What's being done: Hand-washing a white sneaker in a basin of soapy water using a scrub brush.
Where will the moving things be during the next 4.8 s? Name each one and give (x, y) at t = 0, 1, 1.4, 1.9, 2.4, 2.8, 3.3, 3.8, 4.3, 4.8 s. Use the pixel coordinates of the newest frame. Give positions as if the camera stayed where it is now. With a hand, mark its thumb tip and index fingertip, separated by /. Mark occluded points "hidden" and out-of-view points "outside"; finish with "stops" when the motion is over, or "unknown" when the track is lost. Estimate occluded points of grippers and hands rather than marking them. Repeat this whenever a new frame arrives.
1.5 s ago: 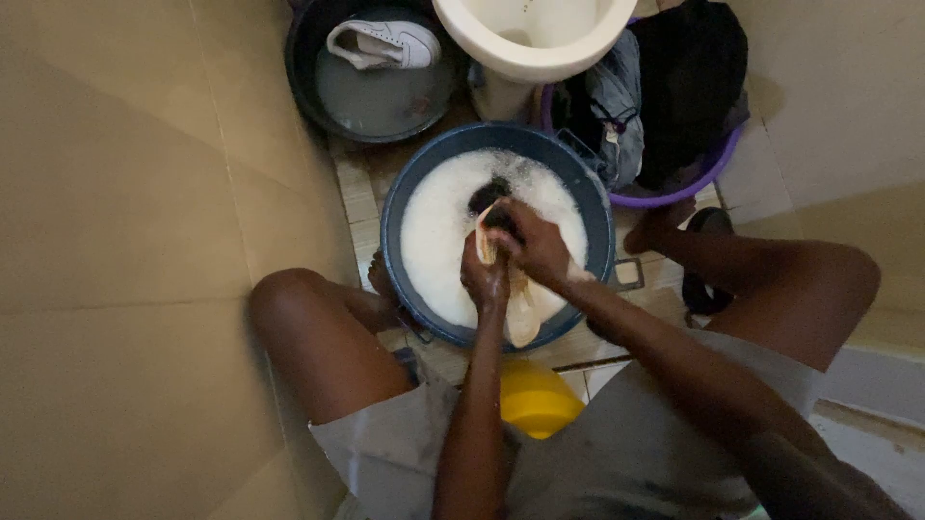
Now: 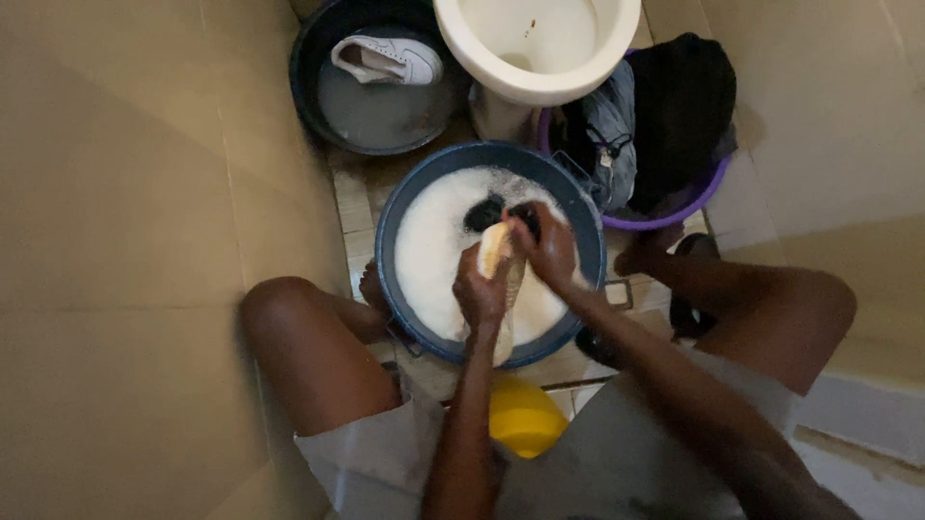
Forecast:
white sneaker with tan sole: (503, 283) (509, 290) (508, 292) (501, 287) (485, 286) (488, 288) (479, 284) (474, 278) (473, 273) (496, 291)
black scrub brush with orange bristles: (523, 220) (498, 227) (507, 219) (499, 239) (496, 263) (501, 245) (500, 270) (503, 275) (491, 289) (520, 248)
left hand: (507, 255)/(483, 242) (468, 246)/(462, 228) (476, 246)/(466, 228) (461, 240)/(453, 224) (448, 238)/(436, 224) (458, 237)/(440, 225) (441, 237)/(425, 226) (424, 240)/(404, 232) (438, 226)/(423, 213) (461, 236)/(449, 223)
right hand: (512, 220)/(523, 211) (490, 234)/(497, 221) (497, 221)/(512, 205) (489, 244)/(502, 228) (485, 271)/(488, 256) (488, 247)/(498, 225) (484, 274)/(493, 259) (490, 278)/(497, 259) (471, 296)/(476, 280) (505, 247)/(517, 233)

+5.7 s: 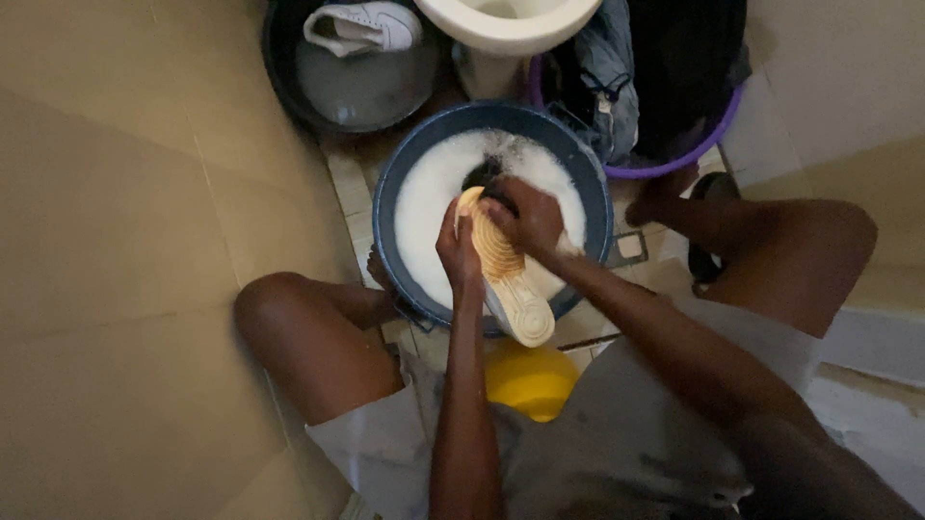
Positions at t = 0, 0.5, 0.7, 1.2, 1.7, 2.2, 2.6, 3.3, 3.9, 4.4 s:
white sneaker with tan sole: (504, 267) (499, 280) (514, 275) (510, 274) (497, 254) (483, 185) (495, 178) (518, 187) (507, 215) (530, 255)
black scrub brush with orange bristles: (499, 198) (478, 248) (506, 196) (515, 197) (505, 189) (525, 192) (503, 205) (584, 165) (551, 172) (536, 182)
left hand: (463, 209)/(457, 199) (444, 208)/(455, 206) (475, 200)/(488, 207) (478, 204)/(493, 212) (474, 219)/(466, 233) (481, 213)/(460, 206) (487, 209)/(466, 195) (491, 225)/(469, 200) (530, 233)/(481, 179) (540, 254)/(516, 214)
right hand: (485, 212)/(495, 197) (460, 256)/(473, 239) (486, 200)/(507, 190) (498, 198)/(504, 198) (496, 183)/(500, 190) (508, 195)/(525, 184) (484, 208)/(495, 198) (601, 132)/(582, 150) (519, 183)/(520, 175) (534, 195)/(542, 175)

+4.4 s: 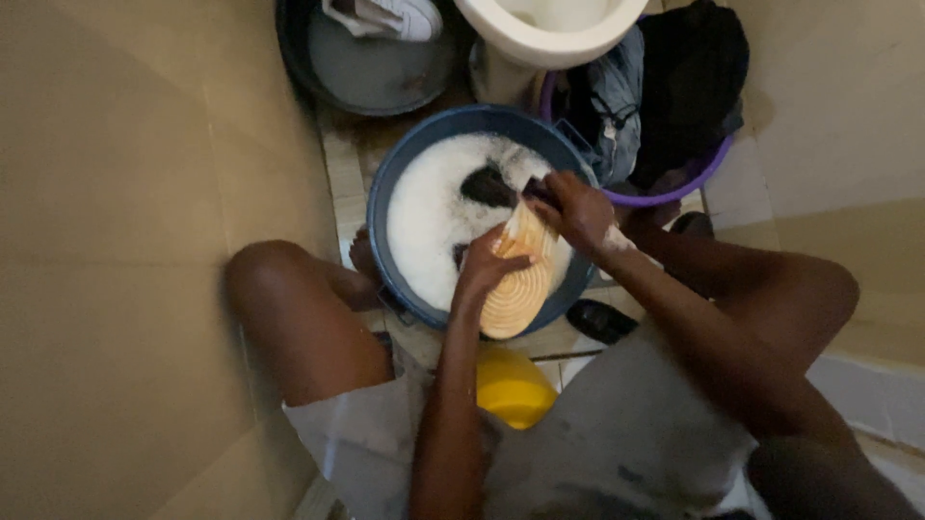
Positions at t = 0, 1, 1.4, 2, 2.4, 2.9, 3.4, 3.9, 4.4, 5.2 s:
white sneaker with tan sole: (522, 263) (514, 246) (522, 248) (518, 238) (511, 256) (510, 254) (506, 251) (489, 268) (457, 261) (472, 230)
black scrub brush with orange bristles: (539, 192) (524, 199) (562, 164) (551, 169) (512, 183) (521, 172) (516, 175) (493, 200) (451, 208) hidden
left hand: (533, 263)/(513, 221) (527, 246)/(505, 206) (540, 249)/(514, 203) (532, 224)/(495, 195) (519, 225)/(478, 218) (521, 224)/(487, 215) (512, 221)/(475, 210) (492, 229)/(459, 223) (453, 219)/(433, 222) (460, 194)/(436, 223)
right hand: (536, 205)/(546, 186) (519, 209)/(530, 198) (552, 169)/(562, 166) (544, 162)/(547, 160) (499, 190)/(515, 183) (509, 174)/(530, 170) (505, 184)/(526, 173) (487, 212)/(494, 199) (438, 214)/(456, 210) (541, 241)/(544, 247)

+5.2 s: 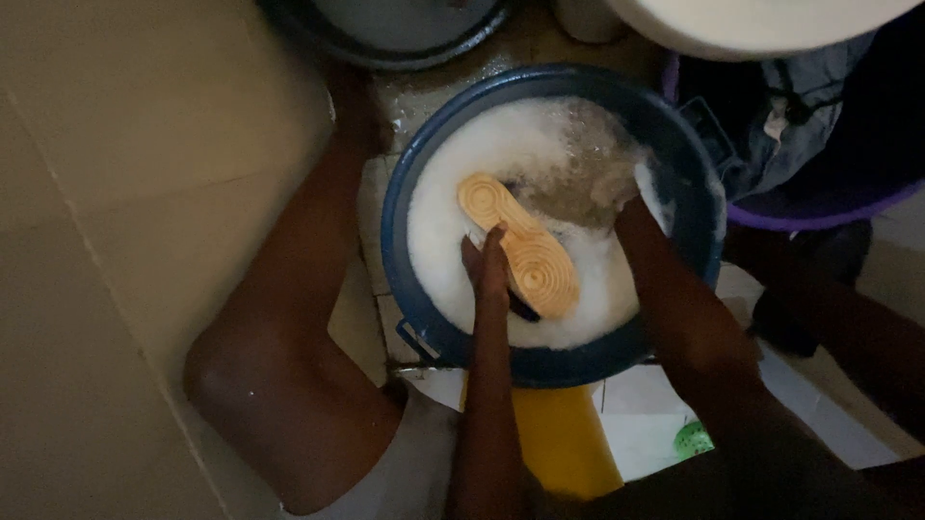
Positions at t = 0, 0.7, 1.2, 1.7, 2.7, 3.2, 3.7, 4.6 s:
white sneaker with tan sole: (519, 246) (504, 251) (534, 256) (549, 258) (544, 269) (524, 243) (526, 251) (531, 244)
black scrub brush with orange bristles: hidden hidden (514, 213) (498, 222) (509, 197) (536, 194) (533, 217) hidden
left hand: (508, 206)/(472, 220) (462, 188)/(475, 209) (501, 194)/(474, 184) (491, 190)/(502, 186) (473, 200)/(485, 196) (487, 202)/(482, 196) (497, 192)/(493, 188) (451, 194)/(473, 220)
right hand: (606, 207)/(609, 211) (597, 163)/(595, 171) (496, 240)/(502, 219) (473, 219)/(492, 208) (489, 206)/(507, 186) (499, 204)/(527, 193) (503, 217)/(532, 211) (571, 197)/(570, 184)

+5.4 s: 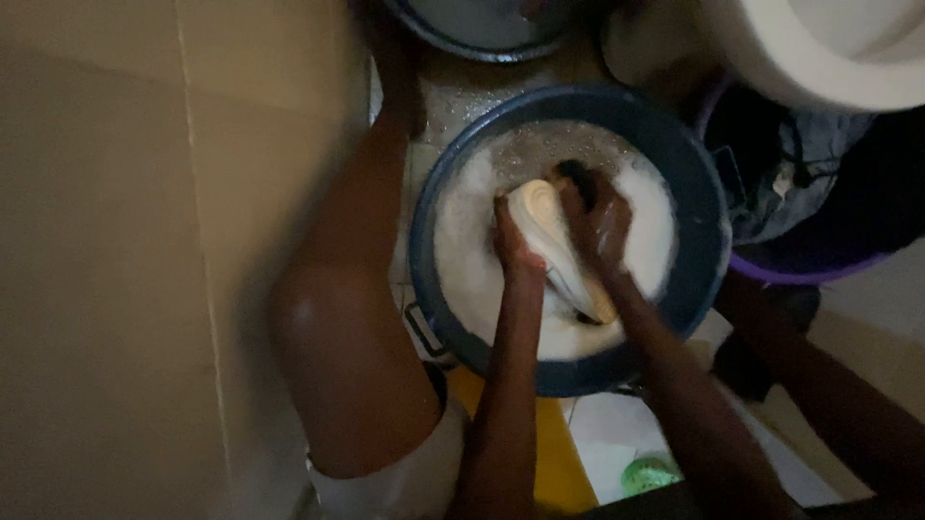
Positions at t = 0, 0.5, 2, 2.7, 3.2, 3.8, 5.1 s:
white sneaker with tan sole: (552, 246) (535, 188) hidden (505, 195) (507, 225) (516, 211) (514, 199)
black scrub brush with orange bristles: (575, 183) (622, 179) hidden (593, 191) (517, 210) (541, 197) (555, 165)
left hand: (504, 179)/(520, 194) (441, 196)/(464, 174) (361, 213)/(322, 210) (455, 201)/(464, 199) (493, 199)/(481, 191) (498, 191)/(492, 193) (481, 203)/(476, 204)
right hand: (561, 178)/(572, 180) (624, 169)/(623, 172) (166, 424)/(186, 422) (588, 188)/(594, 198) (528, 222)/(540, 208) (535, 211)/(546, 197) (535, 182)/(551, 172)

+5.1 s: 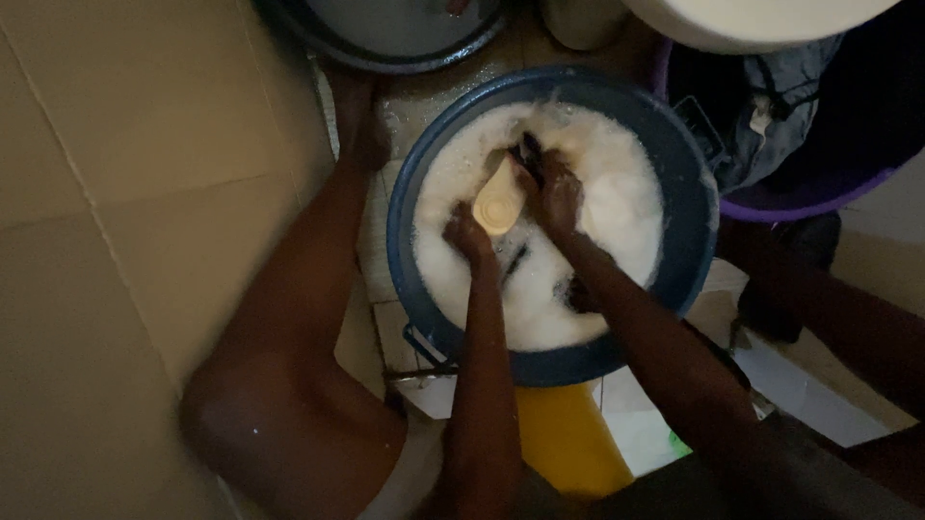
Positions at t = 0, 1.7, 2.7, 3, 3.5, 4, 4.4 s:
white sneaker with tan sole: (503, 194) (497, 202) (497, 206) (529, 197) (514, 252) stops
black scrub brush with orange bristles: (529, 156) (526, 168) (511, 250) (567, 239) (570, 249) (564, 268) (574, 243)
left hand: (470, 205)/(466, 206) (457, 166)/(450, 150) (494, 195)/(489, 199) (542, 204)/(513, 186) (530, 245)/(507, 232) (538, 251)/(511, 231) (513, 243)/(508, 226)
right hand: (511, 178)/(527, 163) (532, 183)/(547, 181) (510, 275)/(522, 243) (554, 259)/(582, 232) (550, 265)/(577, 244) (547, 279)/(572, 261) (553, 271)/(571, 250)

